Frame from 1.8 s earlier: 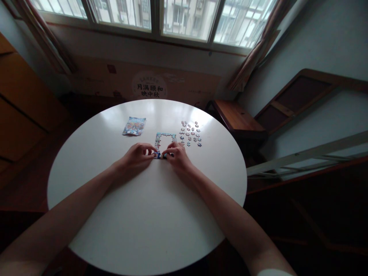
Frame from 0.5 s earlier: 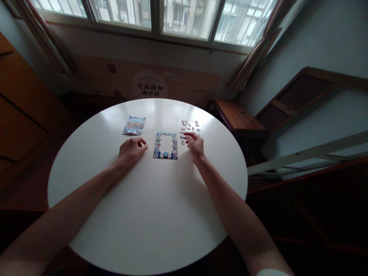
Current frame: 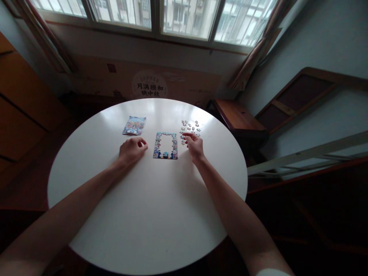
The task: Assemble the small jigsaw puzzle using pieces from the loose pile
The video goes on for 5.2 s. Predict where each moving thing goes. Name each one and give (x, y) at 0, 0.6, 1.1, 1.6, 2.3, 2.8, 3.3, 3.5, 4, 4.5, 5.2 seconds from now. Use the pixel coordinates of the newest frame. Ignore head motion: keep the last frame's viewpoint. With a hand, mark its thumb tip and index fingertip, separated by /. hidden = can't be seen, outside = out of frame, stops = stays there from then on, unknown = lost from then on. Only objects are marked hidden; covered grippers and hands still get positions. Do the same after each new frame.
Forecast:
small multicolored jigsaw piece: (182, 136) (169, 145) (161, 152) (160, 151) (160, 150) (160, 150) (160, 150) hidden hidden hidden hidden
dark blue and white jigsaw piece: (183, 143) (183, 143) (183, 143) (183, 143) (183, 143) (183, 143) (181, 140) (176, 142) (171, 152) stops
left hand: (147, 146)/(145, 146) (158, 151)/(157, 147) (162, 155)/(159, 154) (161, 155)/(159, 154) (161, 155)/(158, 153) (161, 155)/(158, 154) (160, 155)/(158, 152) (161, 155)/(161, 152) (167, 165)/(171, 159) stops
right hand: (186, 137)/(182, 134) (169, 145)/(167, 144) (160, 152)/(159, 153) (163, 150)/(161, 150) (183, 138)/(179, 138) (182, 138)/(179, 139) (182, 139)/(178, 140) (177, 143)/(175, 143) (170, 153)/(168, 153) (171, 154)/(168, 153) (171, 150)/(169, 149)

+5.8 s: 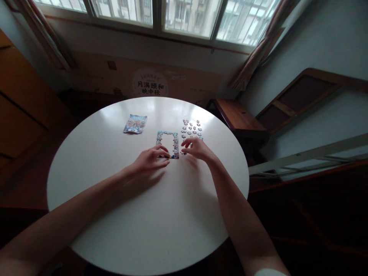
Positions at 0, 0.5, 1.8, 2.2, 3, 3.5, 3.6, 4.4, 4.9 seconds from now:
dark patterned jigsaw piece: hidden (184, 141) (182, 142) (179, 146) (175, 147) (172, 147) (170, 147) (166, 145) (167, 148)
left hand: (168, 162)/(171, 158) (161, 153)/(160, 151) (163, 159)/(167, 158) (163, 159)/(166, 159) (163, 157)/(164, 159) (163, 154)/(167, 151) (165, 153)/(167, 148) (161, 146)/(162, 147) (163, 149)/(163, 148)
right hand: (182, 150)/(181, 147) (164, 152)/(161, 152) (180, 145)/(179, 140) (178, 146)/(175, 145) (176, 147)/(175, 147) (173, 148)/(173, 147) (171, 147)/(172, 147) (182, 150)/(183, 149) (174, 146)/(174, 145)

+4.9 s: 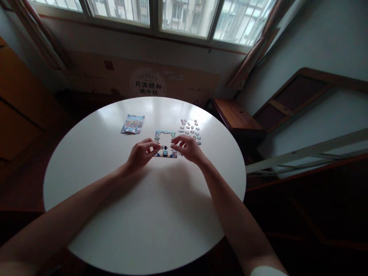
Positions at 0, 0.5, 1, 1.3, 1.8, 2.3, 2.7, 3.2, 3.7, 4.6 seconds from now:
dark blue and white jigsaw piece: (181, 154) (181, 154) (181, 154) (181, 154) (181, 154) (181, 154) (181, 154) (181, 154) (178, 144) (162, 146)
dark patterned jigsaw piece: (165, 147) (169, 150) (171, 151) (170, 152) (171, 152) (173, 151) (173, 151) (173, 151) (173, 151) hidden
left hand: (160, 148)/(161, 148) (162, 153)/(164, 151) (161, 158)/(166, 155) (162, 158)/(166, 155) (161, 158)/(165, 155) (161, 158)/(165, 155) (160, 156)/(163, 152) (158, 148)/(158, 150) (161, 152)/(163, 152) (163, 149)/(161, 149)
right hand: (172, 146)/(171, 144) (172, 149)/(169, 149) (173, 150)/(170, 151) (173, 151)/(170, 151) (172, 152)/(169, 153) (182, 145)/(178, 145) (185, 151)/(184, 150) (182, 155)/(181, 154) (178, 143)/(175, 141) (164, 148)/(164, 147)

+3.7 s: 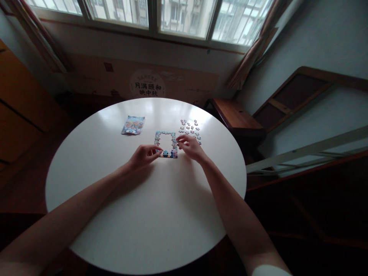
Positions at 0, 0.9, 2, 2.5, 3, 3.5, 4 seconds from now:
dark blue and white jigsaw piece: (178, 144) (162, 147) (160, 153) stops
right hand: (178, 143)/(175, 141) (164, 148)/(164, 148) (163, 151)/(160, 152) (164, 151)/(160, 149) (164, 153)/(161, 154) (173, 146)/(168, 146) (183, 145)/(179, 145)

